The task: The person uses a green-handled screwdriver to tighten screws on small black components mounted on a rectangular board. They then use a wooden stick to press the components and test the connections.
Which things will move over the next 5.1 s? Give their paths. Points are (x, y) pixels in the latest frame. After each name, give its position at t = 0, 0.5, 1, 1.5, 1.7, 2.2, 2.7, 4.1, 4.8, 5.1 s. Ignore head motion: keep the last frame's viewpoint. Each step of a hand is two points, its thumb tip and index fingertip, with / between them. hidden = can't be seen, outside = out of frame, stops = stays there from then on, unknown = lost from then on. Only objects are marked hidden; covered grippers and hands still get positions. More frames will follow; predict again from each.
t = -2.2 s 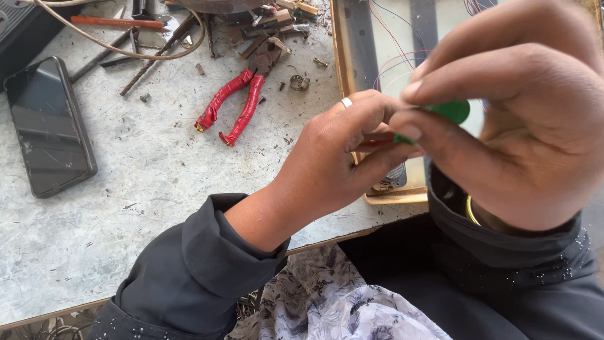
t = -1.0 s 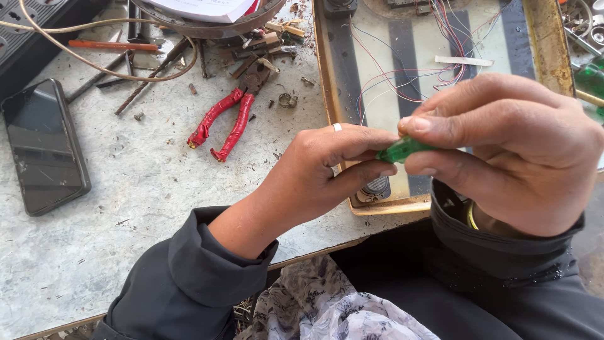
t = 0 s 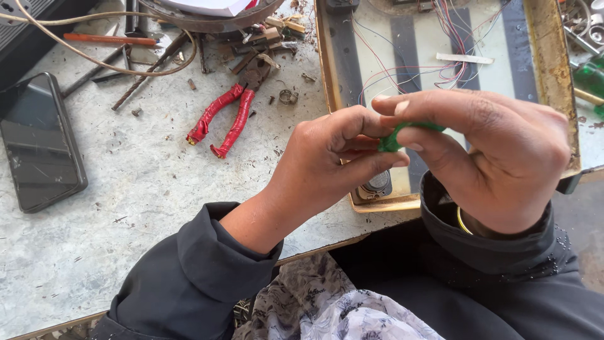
green-handled screwdriver with yellow collar: (394, 141) (397, 152) (402, 159) (402, 158) (403, 152) (399, 145) (407, 146) hidden (381, 78) (419, 66)
left hand: (400, 161)/(395, 135) (399, 172)/(408, 141) (405, 178)/(411, 148) (398, 177)/(408, 148) (397, 173)/(407, 147) (401, 167)/(405, 136) (402, 168)/(402, 137) (571, 256)/(590, 196) (471, 266)/(459, 241) (475, 311)/(469, 304)
right hand: (399, 130)/(409, 102) (434, 149)/(415, 138) (416, 165)/(403, 142) (425, 168)/(380, 136) (420, 157)/(395, 110) (406, 143)/(421, 112) (432, 150)/(430, 127) (347, 41)/outside (362, 27)/outside (396, 81)/(408, 16)

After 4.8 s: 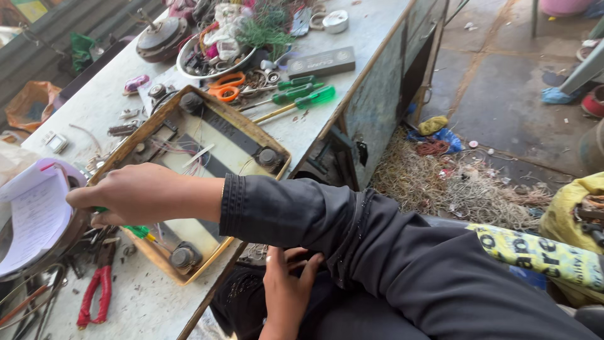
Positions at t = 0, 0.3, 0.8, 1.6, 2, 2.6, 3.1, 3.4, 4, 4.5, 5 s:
green-handled screwdriver with yellow collar: (138, 229) (123, 225) (128, 228) (151, 243) (137, 247) (146, 244) hidden hidden hidden hidden hidden
left hand: (320, 260)/(301, 251) (349, 287)/(344, 285) (56, 242)/(43, 237) (187, 252)/(182, 247) (182, 252)/(175, 247) (186, 256)/(178, 250) (191, 261)/(182, 256) (189, 260)/(182, 252) (195, 266)/(186, 253) (194, 269)/(182, 254) (194, 272)/(178, 257)
right hand: (91, 230)/(67, 205) (115, 243)/(87, 221) (114, 228)/(99, 213) (130, 255)/(103, 231) (129, 252)/(107, 239) (109, 258)/(104, 237) (77, 260)/(76, 245) (88, 249)/(74, 241) (113, 253)/(91, 243) (116, 268)/(93, 261) (119, 262)/(127, 242)

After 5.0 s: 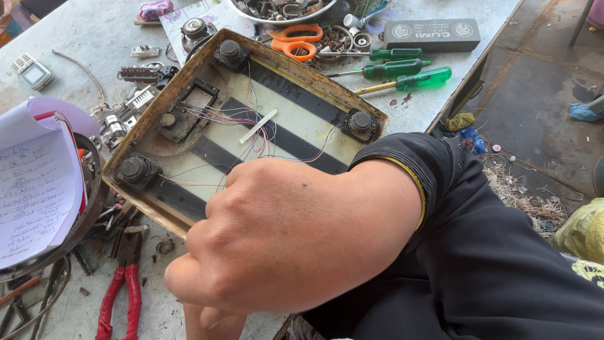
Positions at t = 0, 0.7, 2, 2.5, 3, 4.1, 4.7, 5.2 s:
green-handled screwdriver with yellow collar: hidden (230, 254) (246, 263) (239, 261) (238, 267) (256, 255) (237, 261) (248, 246)
left hand: (242, 279)/(224, 261) (258, 267)/(243, 241) (261, 272)/(249, 245) (255, 273)/(243, 246) (261, 269)/(248, 246) (261, 277)/(247, 249) (255, 273)/(241, 248) (259, 272)/(247, 256)
right hand: (223, 291)/(240, 262) (230, 264)/(226, 229) (257, 281)/(241, 241) (263, 276)/(233, 250) (275, 269)/(237, 266) (296, 247)/(262, 224) (264, 268)/(226, 249) (236, 278)/(253, 239)

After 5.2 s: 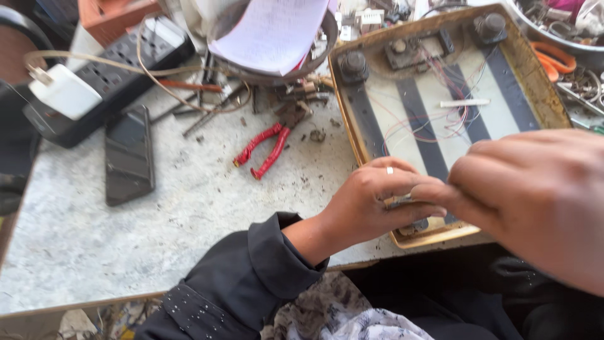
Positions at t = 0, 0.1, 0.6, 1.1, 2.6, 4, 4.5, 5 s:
green-handled screwdriver with yellow collar: (453, 191) (459, 190) (431, 195) (432, 204) (436, 213) (438, 214) (433, 205) (445, 204)
left hand: (435, 217)/(440, 197) (436, 218)/(440, 199) (429, 223)/(435, 195) (429, 225)/(437, 202) (429, 230)/(437, 204) (414, 222)/(425, 210) (415, 219)/(421, 205) (414, 217)/(418, 205)
right hand: (431, 206)/(474, 189) (436, 206)/(488, 197) (453, 218)/(482, 198) (456, 228)/(444, 184) (473, 256)/(446, 189) (505, 242)/(465, 204) (483, 248)/(442, 177) (505, 223)/(502, 189)

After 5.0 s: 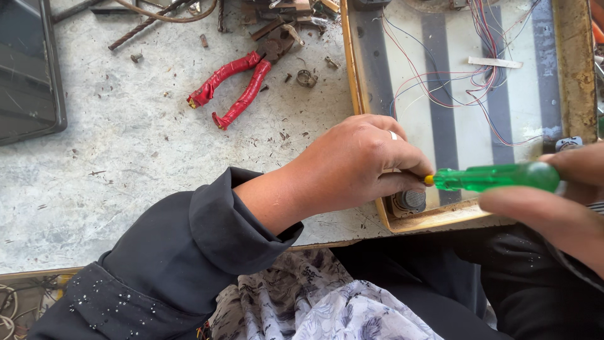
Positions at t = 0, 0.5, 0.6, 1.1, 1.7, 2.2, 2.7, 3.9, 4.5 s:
green-handled screwdriver with yellow collar: (453, 179) (458, 188) (456, 189) (459, 192) (461, 177) (464, 176) (467, 180) (471, 179) (441, 105)
left hand: (423, 192)/(431, 179) (420, 193)/(425, 180) (422, 194)/(423, 182) (419, 195)/(422, 183) (420, 194)/(416, 178) (420, 194)/(416, 178) (419, 194)/(416, 180) (419, 196)/(412, 183) (429, 167)/(424, 157)
right hand: (505, 205)/(516, 169) (542, 215)/(522, 178) (533, 216)/(502, 181) (525, 222)/(515, 180) (543, 186)/(541, 155) (531, 194)/(543, 139) (541, 193)/(555, 136) (528, 203)/(524, 174) (523, 179)/(575, 126)

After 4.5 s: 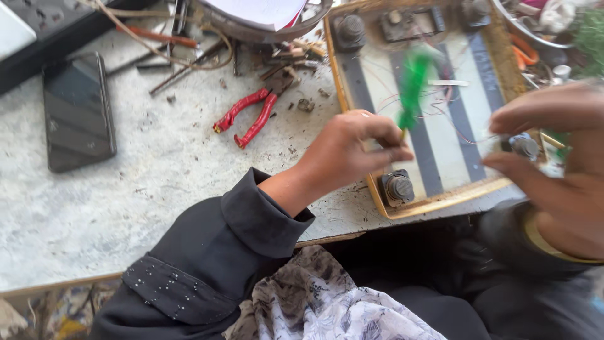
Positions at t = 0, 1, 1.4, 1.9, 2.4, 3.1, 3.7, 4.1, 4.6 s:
green-handled screwdriver with yellow collar: (409, 111) (385, 49) (387, 50) (387, 60) (380, 54) (378, 61) (377, 64) (376, 68) (379, 68)
left hand: (408, 159)/(403, 152) (412, 114)/(409, 109) (411, 117)/(408, 112) (411, 120)/(406, 113) (404, 119)/(402, 112) (402, 122)/(399, 113) (400, 124)/(397, 115) stops
right hand: (474, 156)/(497, 112) (404, 169)/(416, 165) (407, 175)/(421, 167) (406, 178)/(419, 167) (404, 170)/(418, 164) (405, 175)/(424, 163) (409, 178)/(427, 167) (469, 167)/(482, 167) (474, 177)/(484, 177)

